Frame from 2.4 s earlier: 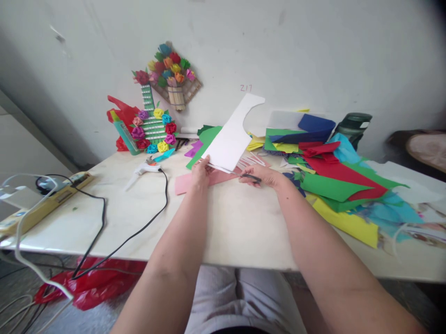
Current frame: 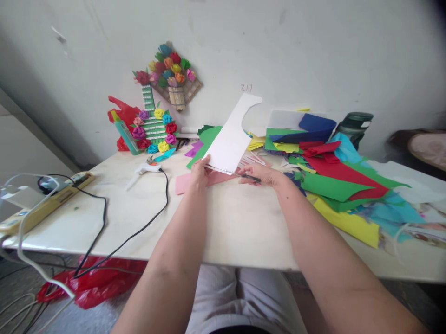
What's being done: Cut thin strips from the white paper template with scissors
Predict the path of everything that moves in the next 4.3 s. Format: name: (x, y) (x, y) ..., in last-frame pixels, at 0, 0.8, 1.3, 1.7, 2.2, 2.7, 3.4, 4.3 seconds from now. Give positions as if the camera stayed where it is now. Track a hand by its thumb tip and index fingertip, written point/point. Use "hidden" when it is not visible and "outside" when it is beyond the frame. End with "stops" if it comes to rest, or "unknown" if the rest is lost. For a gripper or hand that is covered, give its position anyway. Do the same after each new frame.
white paper template: (229, 142) (231, 143) (230, 144) (230, 145) (230, 143) (231, 145) (222, 132) (200, 147)
black-handled scissors: (245, 176) (244, 177) (243, 177) (243, 177) (242, 178) (241, 178) (239, 178) (224, 174)
thin white paper strip: (220, 172) (221, 173) (220, 173) (220, 173) (220, 172) (220, 172) (216, 192) (216, 192)
left hand: (210, 155)/(207, 155) (212, 155)/(210, 156) (212, 155)/(210, 157) (212, 155)/(210, 156) (211, 155)/(208, 156) (212, 156)/(209, 157) (205, 153)/(205, 154) (197, 155)/(198, 155)
right hand: (237, 182)/(238, 177) (237, 184)/(237, 179) (236, 184)/(232, 178) (236, 184)/(233, 177) (236, 184)/(232, 177) (233, 184)/(231, 177) (231, 183)/(235, 181) (215, 189)/(222, 189)

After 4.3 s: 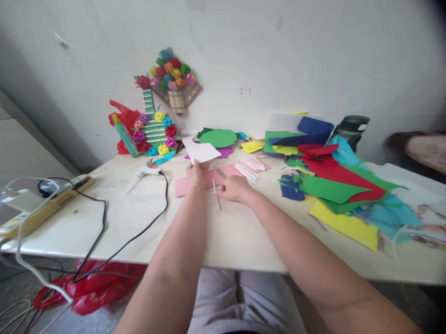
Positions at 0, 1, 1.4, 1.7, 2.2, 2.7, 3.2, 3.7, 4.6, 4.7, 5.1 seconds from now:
white paper template: (200, 150) (212, 156) stops
black-handled scissors: (224, 177) (231, 185) stops
thin white paper strip: (216, 194) (225, 170) (225, 170) (224, 168) (223, 167) (221, 166) (222, 166) (219, 168) (215, 169) (215, 169) (237, 152)
left hand: (197, 158)/(198, 158) (210, 153)/(221, 166) (221, 160)/(221, 164) (217, 158)/(220, 161) (213, 156)/(219, 160) (208, 154)/(215, 155) (211, 155)/(217, 157) (207, 156)/(212, 158) (202, 154)/(207, 155) stops
right hand: (215, 192)/(222, 192) (227, 176)/(228, 177) (225, 178)/(227, 179) (227, 173)/(228, 176) (226, 173)/(228, 176) (226, 169)/(227, 175) (226, 169)/(230, 175) (222, 172)/(224, 176) (222, 175)/(224, 178) (224, 174)/(225, 178) (246, 160)/(245, 165)

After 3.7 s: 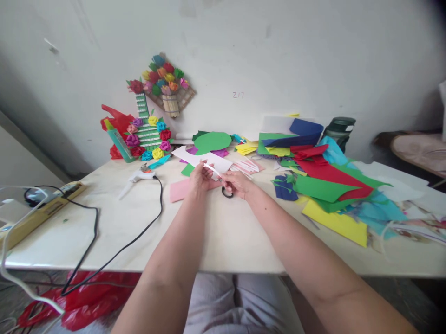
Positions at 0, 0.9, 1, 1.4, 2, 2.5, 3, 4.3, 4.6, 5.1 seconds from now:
white paper template: (206, 159) (206, 159) (206, 159) (206, 159) (207, 162) (207, 162) (207, 162) (199, 157) (196, 156) (178, 158)
thin white paper strip: (214, 171) (210, 172) (210, 172) (232, 154) (256, 158) (254, 163) (252, 161) hidden hidden hidden
left hand: (202, 159)/(207, 161) (197, 158)/(202, 158) (197, 157)/(202, 158) (200, 158)/(204, 158) (198, 159)/(200, 161) (201, 161)/(203, 163) (200, 161)/(201, 163) (203, 166)/(192, 164) (205, 166)/(202, 167) (204, 163)/(198, 162)
right hand: (217, 175)/(219, 179) (217, 177)/(219, 180) (219, 177)/(220, 180) (241, 162)/(240, 167) (262, 167)/(262, 168) (260, 168)/(261, 168) (259, 163)/(257, 164) (223, 181)/(219, 174) (226, 179)/(220, 173) (227, 187)/(227, 183)

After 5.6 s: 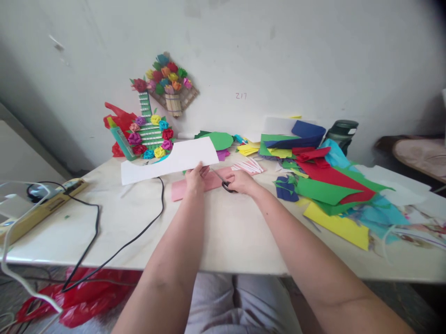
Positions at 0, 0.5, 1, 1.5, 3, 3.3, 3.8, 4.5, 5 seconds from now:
black-handled scissors: (224, 182) (230, 173) (226, 175) (227, 176) (223, 174) stops
left hand: (202, 163)/(199, 160) (201, 161)/(198, 160) (203, 161)/(202, 161) (205, 162)/(205, 159) (214, 163)/(213, 162) stops
right hand: (225, 188)/(224, 179) (224, 168)/(227, 175) (218, 171)/(222, 178) (217, 171)/(222, 178) (216, 174)/(221, 178) stops

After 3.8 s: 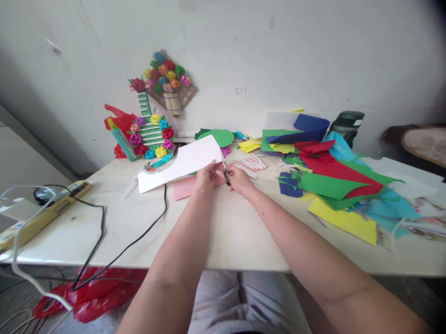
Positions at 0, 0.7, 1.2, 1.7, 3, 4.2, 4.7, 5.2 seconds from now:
right hand: (217, 171)/(222, 175) (218, 172)/(222, 174) (218, 172)/(222, 175) (218, 173)/(223, 176) (223, 170)/(229, 164) (225, 168)/(234, 158) stops

